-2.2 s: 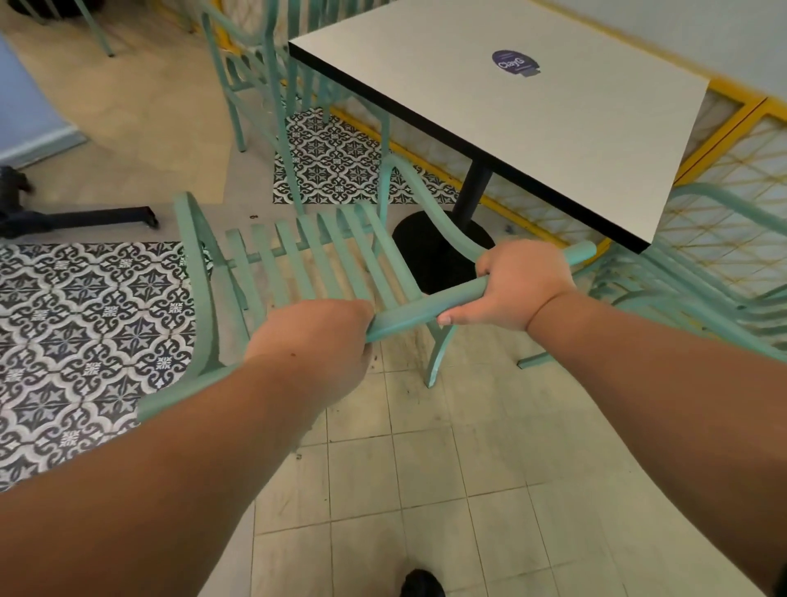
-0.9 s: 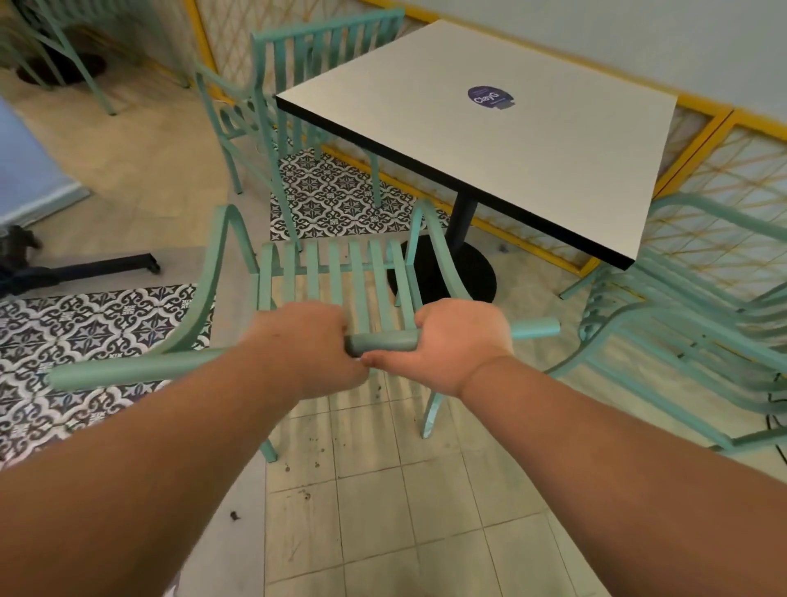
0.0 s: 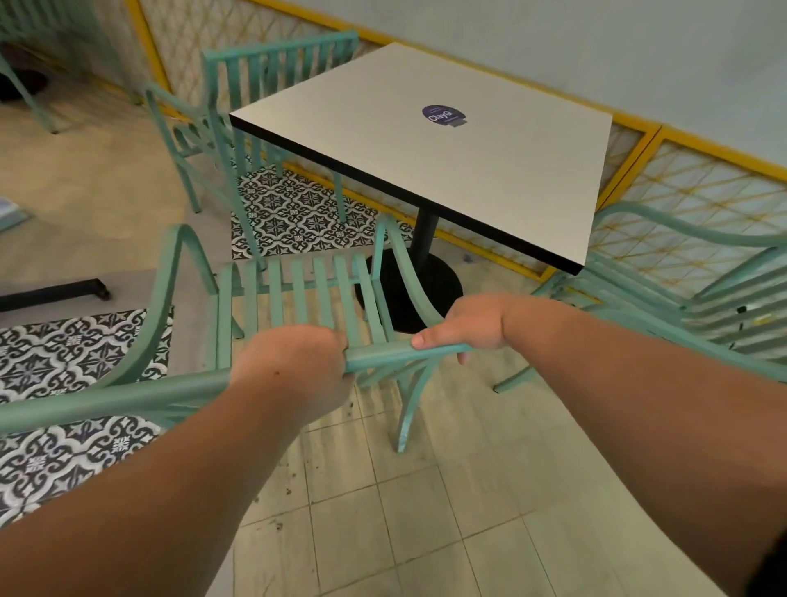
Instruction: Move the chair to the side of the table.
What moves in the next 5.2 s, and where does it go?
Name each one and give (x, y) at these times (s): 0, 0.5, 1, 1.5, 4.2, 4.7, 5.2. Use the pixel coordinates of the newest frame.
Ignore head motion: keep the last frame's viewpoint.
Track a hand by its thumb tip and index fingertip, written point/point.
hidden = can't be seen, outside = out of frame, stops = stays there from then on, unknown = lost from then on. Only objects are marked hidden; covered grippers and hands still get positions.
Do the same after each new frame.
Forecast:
mint green slatted armchair: (305, 314) (306, 315) (322, 346) (327, 347) (305, 356) (293, 359) (303, 333)
left hand: (350, 362)/(330, 367) (352, 367)/(326, 375) (337, 410)/(306, 412) (349, 423)/(297, 416) (94, 315)/(75, 279) (51, 288)/(78, 268) (321, 343)/(302, 343)
right hand: (403, 337)/(441, 357) (399, 342)/(448, 353) (394, 398)/(462, 400) (395, 404)/(463, 414) (395, 375)/(405, 348) (367, 386)/(381, 366) (370, 379)/(387, 345)

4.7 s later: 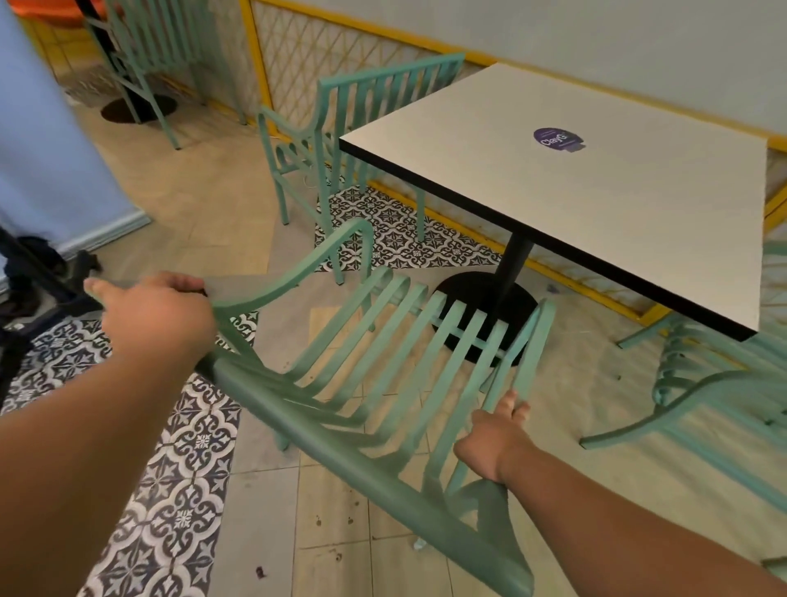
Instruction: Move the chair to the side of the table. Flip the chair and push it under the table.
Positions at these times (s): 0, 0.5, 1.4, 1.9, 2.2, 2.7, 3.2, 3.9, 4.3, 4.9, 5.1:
mint green slatted armchair: (375, 388) (382, 360) (382, 381) (388, 405) (391, 401) (403, 389) stops
left hand: (184, 314)/(207, 295) (477, 431)/(434, 412) (443, 505)/(379, 472) (456, 535)/(395, 499) (452, 522)/(398, 490) (478, 536)/(443, 464) (299, 366)/(293, 228) outside outside outside outside
right hand: (468, 443)/(479, 418) (469, 433)/(486, 394) (493, 415)/(498, 425) (513, 445)/(527, 466) (510, 446)/(511, 440) outside/(557, 554) outside/(784, 386) (277, 340)/(341, 248) outside/(80, 137) (118, 38)/(173, 35) (173, 41)/(224, 48)

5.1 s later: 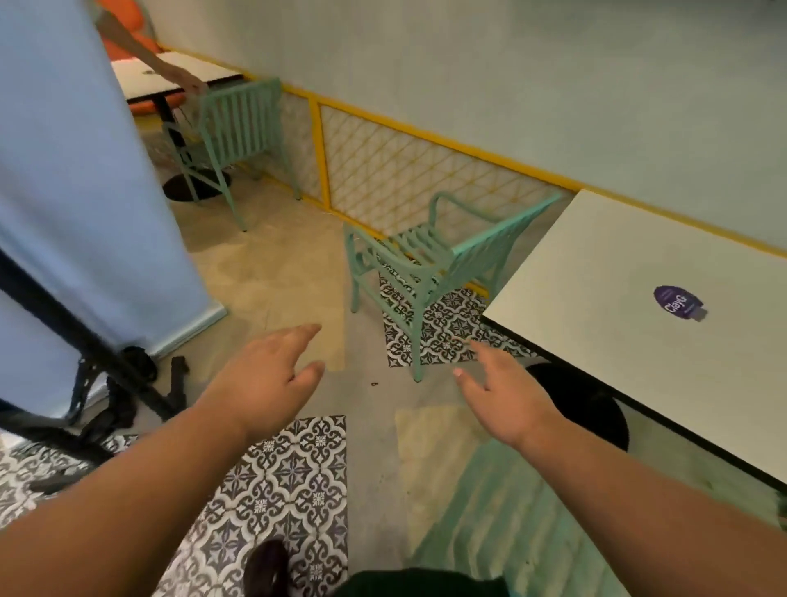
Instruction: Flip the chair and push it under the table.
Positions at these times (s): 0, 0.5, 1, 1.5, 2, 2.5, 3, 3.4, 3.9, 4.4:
mint green slatted armchair: (433, 256) (433, 256) (433, 256) (433, 256) (433, 256) (447, 262) (446, 265) (441, 268) (437, 272) (438, 286)
left hand: (322, 356)/(318, 313) (309, 283)/(321, 264) (366, 238)/(376, 224) (399, 223)/(404, 214) (424, 249)/(423, 255) (423, 263)/(412, 275) (417, 262)/(407, 273) (407, 261)/(400, 272) (394, 258)/(386, 267) (385, 269)/(383, 268)
right hand: (455, 367)/(470, 339) (423, 334)/(450, 333) (442, 287)/(465, 289) (457, 238)/(474, 236) (447, 233)/(454, 250) (458, 237)/(460, 248) (446, 236)/(449, 243) (428, 240)/(431, 249) (406, 236)/(411, 244) (448, 215)/(461, 229)

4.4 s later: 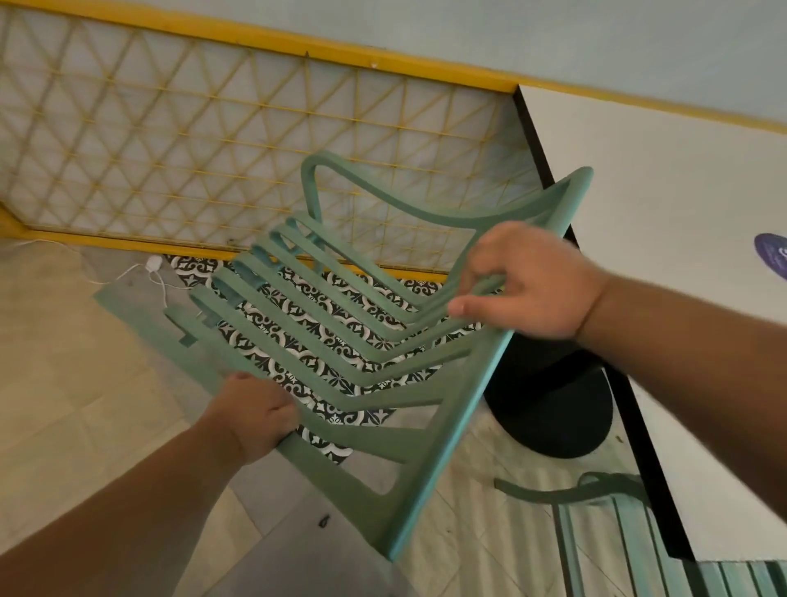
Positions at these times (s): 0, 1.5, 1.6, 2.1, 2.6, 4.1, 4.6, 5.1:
mint green slatted armchair: (363, 345) (370, 329) (372, 327) (370, 331) (352, 359) (329, 321) stops
left hand: (274, 435)/(271, 443) (473, 379)/(476, 337) (475, 378)/(476, 337) (462, 385)/(470, 364) (436, 461)/(436, 418) (414, 377)/(415, 364) (410, 371)/(414, 367) (408, 384)/(413, 380)
right hand: (446, 297)/(461, 297) (474, 254)/(512, 272) (465, 269)/(503, 276) (513, 331)/(518, 281) (490, 410)/(523, 345) (440, 367)/(476, 347) (490, 298)/(540, 297) (492, 317)/(559, 311)

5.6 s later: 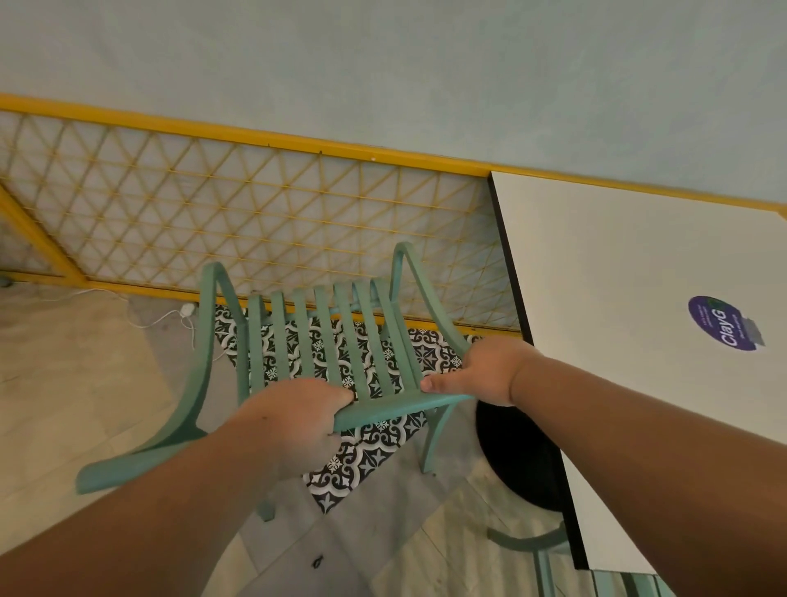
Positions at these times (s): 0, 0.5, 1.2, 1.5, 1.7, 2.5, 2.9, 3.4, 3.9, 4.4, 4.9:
mint green slatted armchair: (332, 367) (330, 366) (326, 371) (324, 369) (322, 364) (325, 339) (327, 335) (326, 333) (324, 331) (325, 334) (323, 339)
left hand: (341, 426)/(339, 424) (309, 414)/(299, 417) (248, 391)/(215, 372) (242, 388)/(232, 389) (233, 383)/(224, 383) (215, 327)/(205, 331) (207, 316)/(196, 318) (248, 298)/(234, 273) (333, 351)/(297, 371) (321, 354)/(296, 370) (306, 356)/(280, 371)
right hand: (414, 389)/(483, 395) (394, 395)/(465, 415) (411, 391)/(445, 402) (407, 402)/(454, 416) (403, 389)/(437, 418) (353, 381)/(397, 407) (328, 375)/(376, 409) (328, 378)/(375, 398) (348, 351)/(361, 376) (363, 386)/(381, 401) (350, 392)/(371, 429)

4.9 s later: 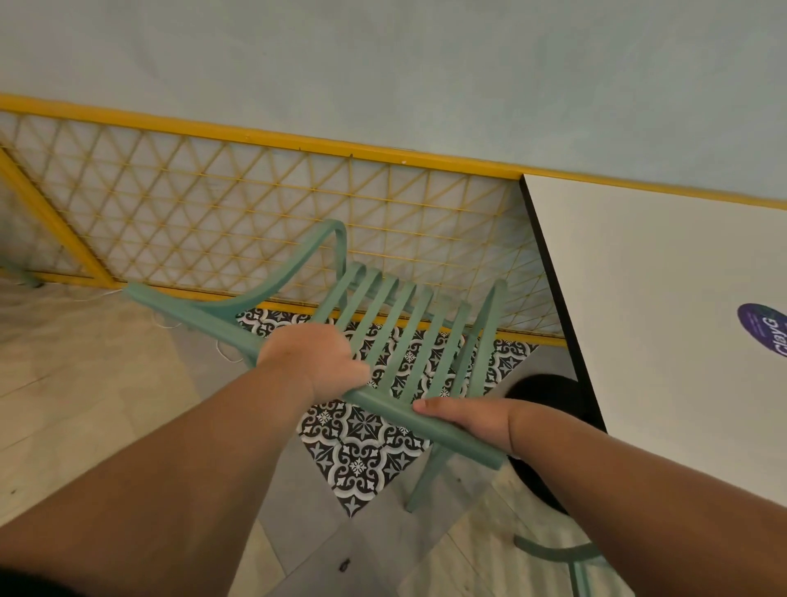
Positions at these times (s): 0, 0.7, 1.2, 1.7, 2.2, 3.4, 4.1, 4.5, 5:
mint green slatted armchair: (375, 347) (342, 362) (352, 366) (338, 372) (328, 372) (331, 377) (331, 370) (330, 371) (323, 377)
left hand: (357, 364)/(332, 379) (268, 366)/(238, 369) (334, 374)/(304, 348) (282, 374)/(245, 331) (284, 379)/(277, 342) (243, 352)/(264, 339) (224, 323)/(244, 318) (233, 315)/(224, 280) (217, 398)/(177, 333)
right hand: (408, 402)/(424, 439) (300, 412)/(333, 461) (323, 428)/(339, 446) (368, 428)/(371, 428) (383, 396)/(410, 377) (337, 465)/(396, 452) (296, 456)/(362, 451) (304, 453)/(355, 452) (316, 456)/(367, 440)

